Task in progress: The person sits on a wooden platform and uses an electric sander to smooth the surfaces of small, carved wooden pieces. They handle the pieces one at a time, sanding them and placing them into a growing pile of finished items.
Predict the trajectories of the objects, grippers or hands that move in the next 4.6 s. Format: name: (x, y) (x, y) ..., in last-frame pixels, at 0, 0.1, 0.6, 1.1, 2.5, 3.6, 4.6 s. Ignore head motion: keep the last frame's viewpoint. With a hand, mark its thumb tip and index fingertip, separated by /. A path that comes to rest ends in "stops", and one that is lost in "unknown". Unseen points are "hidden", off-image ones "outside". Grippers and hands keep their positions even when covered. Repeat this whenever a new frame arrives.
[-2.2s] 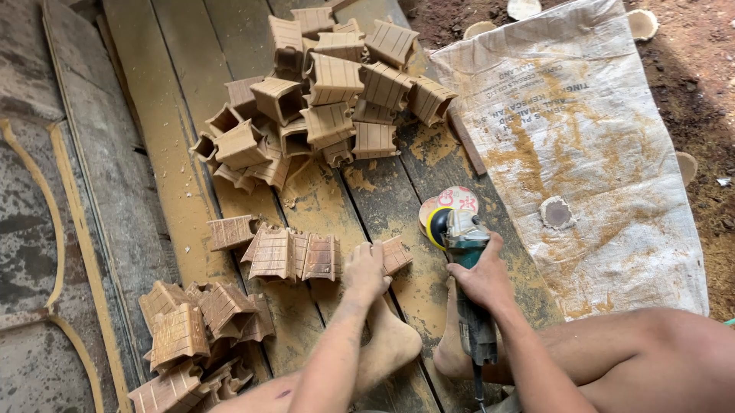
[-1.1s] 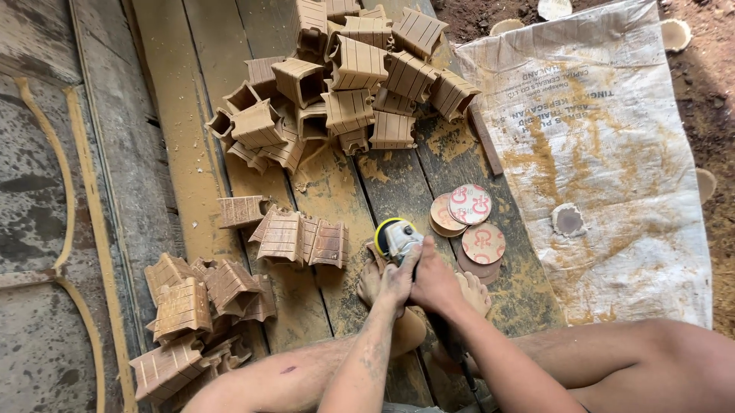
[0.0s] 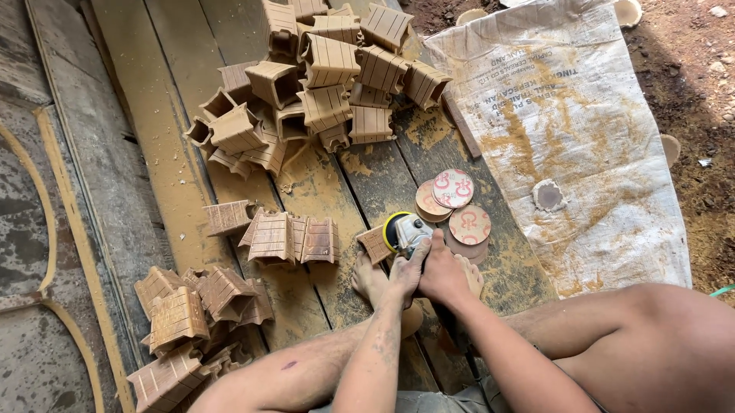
electric sander with yellow pad: (415, 244) (404, 249) (416, 243) (411, 236) (390, 255) (417, 254) (458, 236)
carved grooved wooden piece: (374, 243) (374, 243) (374, 243) (374, 243) (374, 243) (374, 243) (392, 246)
left hand: (439, 237)/(421, 249) (426, 245)/(382, 257) (438, 238)/(422, 248) (417, 241)/(399, 254) (408, 254)/(395, 265) (443, 250)/(422, 264) (404, 275)/(396, 234)
right hand: (415, 264)/(436, 235) (404, 273)/(422, 238) (414, 270)/(435, 238) (406, 265)/(429, 226) (383, 280)/(406, 231) (417, 274)/(433, 251) (441, 255)/(486, 225)

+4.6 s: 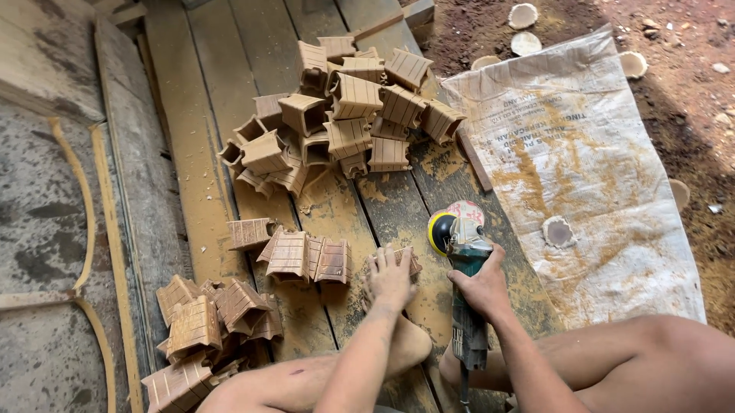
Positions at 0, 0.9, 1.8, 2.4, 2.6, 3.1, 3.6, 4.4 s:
electric sander with yellow pad: (466, 252) (453, 241) (465, 231) (445, 244) (441, 243) (429, 251) (408, 264) (397, 270)
carved grooved wooden piece: (403, 262) (337, 252) (324, 253) stops
carved grooved wooden piece: (348, 137) (348, 137) (375, 141) (394, 259) (396, 263) (387, 274) (374, 259) (374, 259)
left hand: (413, 292)/(407, 251) (352, 240)/(332, 225) (370, 170)/(352, 137) (393, 281)/(377, 251) (395, 285)/(386, 248) (395, 297)/(382, 266) (421, 261)/(390, 270) (423, 266)/(398, 270)
right hand: (450, 269)/(493, 243) (438, 265)/(474, 241) (453, 255)/(489, 232) (432, 268)/(467, 240) (428, 268)/(464, 240) (417, 279)/(448, 246) (405, 293)/(430, 250) (396, 303)/(415, 260)

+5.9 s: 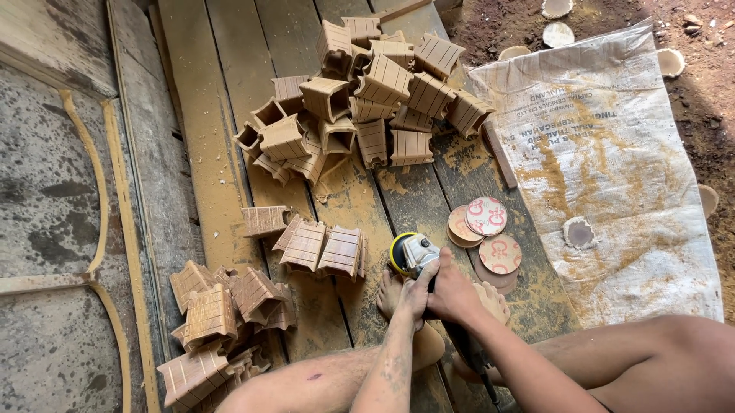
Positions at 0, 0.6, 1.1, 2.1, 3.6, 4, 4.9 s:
electric sander with yellow pad: (423, 260) (464, 257) (459, 261) (422, 270) (422, 278) (418, 290) (453, 281)
carved grooved wooden piece: hidden (415, 257) (413, 276) hidden (395, 280) (395, 280) (406, 287)
left hand: (437, 251)/(404, 263) (415, 284)/(402, 247) (404, 265)/(403, 261) (445, 269)/(430, 287) (435, 260)/(420, 274) (437, 293)/(405, 280) (394, 278)/(399, 268)
right hand: (419, 289)/(441, 249) (449, 284)/(487, 251) (449, 291)/(484, 251) (420, 304)/(443, 258) (419, 306)/(441, 271) (413, 319)/(442, 275) (443, 307)/(478, 275)

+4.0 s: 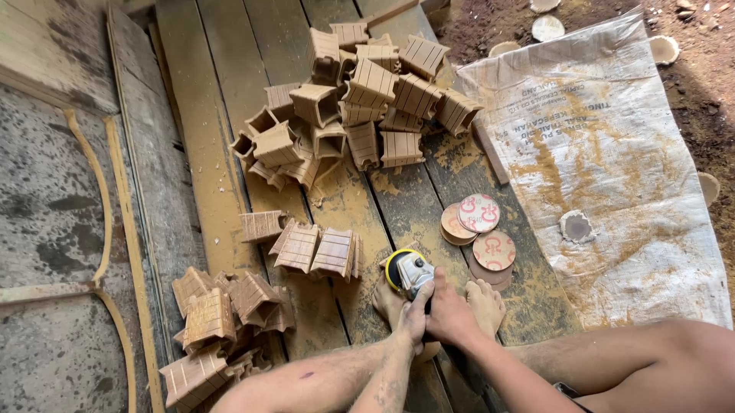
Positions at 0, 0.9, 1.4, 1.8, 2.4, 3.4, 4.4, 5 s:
electric sander with yellow pad: (416, 279) (450, 269) (398, 279) (419, 269) (418, 280) (436, 262) (460, 257) (400, 271)
carved grooved wooden piece: (387, 265) (405, 277) (395, 274) (386, 272) (386, 272) (386, 272) (404, 281) (396, 272)
left hand: (433, 281)/(403, 270) (394, 270)/(399, 260) (412, 276)/(412, 275) (436, 267)/(421, 287) (447, 274)/(431, 288) (460, 258)/(446, 272) (400, 278)/(398, 262) (426, 257)/(414, 282)
right hand: (412, 307)/(440, 264) (440, 294)/(475, 263) (403, 304)/(416, 271) (419, 291)/(438, 263) (422, 302)/(437, 273) (435, 265)/(451, 252) (443, 286)/(481, 253) (402, 298)/(421, 257)

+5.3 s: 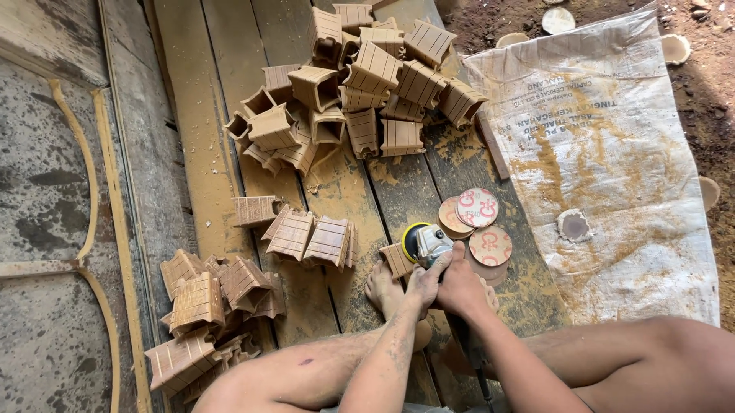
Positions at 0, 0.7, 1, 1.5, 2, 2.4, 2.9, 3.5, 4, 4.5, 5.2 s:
electric sander with yellow pad: (434, 250) (440, 252) (419, 257) (413, 256) (486, 237) (482, 239) (477, 246) (461, 232) (459, 220) (468, 210) (475, 207)
carved grooved wooden piece: (397, 259) (397, 259) (397, 259) (404, 254) (408, 251) (392, 269) (237, 232) (256, 208) stops
carved grooved wooden piece: (402, 137) (402, 137) (402, 137) (402, 137) (402, 137) (402, 137) (402, 137) (402, 137) (402, 137) (402, 137) (392, 231)
left hand: (457, 248)/(437, 262) (478, 247)/(449, 259) (448, 253)/(429, 264) (431, 243)/(396, 259) (400, 268)/(405, 228) (386, 257)/(382, 255) (246, 232)/(211, 221) (246, 206)/(252, 189) (265, 216)/(257, 205) (385, 123)/(386, 109) (394, 253)/(382, 221)
right hand: (428, 276)/(455, 244) (433, 276)/(462, 244) (417, 289)/(444, 251) (412, 287)/(434, 251) (465, 259)/(513, 241) (460, 263)/(506, 242) (457, 273)/(504, 246) (445, 257)/(483, 231) (443, 243)/(481, 218) (449, 235)/(488, 209) (453, 230)/(496, 210)

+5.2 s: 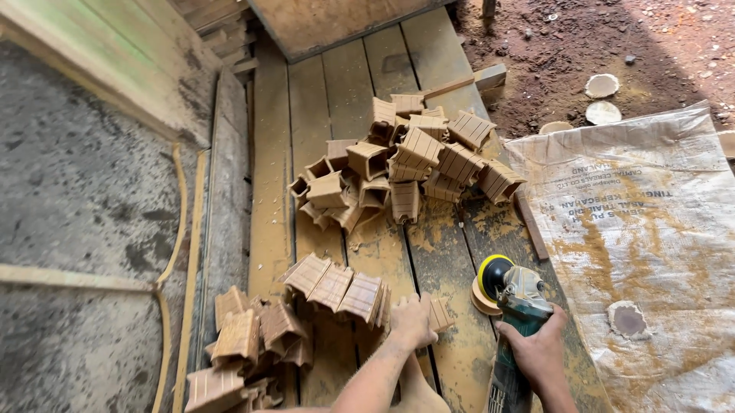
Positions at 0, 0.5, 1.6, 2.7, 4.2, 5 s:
electric sander with yellow pad: (523, 301) (489, 309) (433, 328) (448, 332) (487, 323) (433, 328)
carved grooved wooden piece: (435, 313) (438, 329) hidden (410, 326) (433, 324) hidden
left hand: (436, 338)/(425, 302) (435, 356)/(429, 314) (456, 320)/(439, 339) (462, 338)/(467, 346) (434, 350)/(427, 310) (441, 339)/(419, 334)
right hand: (499, 323)/(546, 306) (470, 337)/(515, 309) (432, 353)/(456, 320) (441, 361)/(476, 320) (470, 348)/(512, 320) (428, 359)/(456, 322)

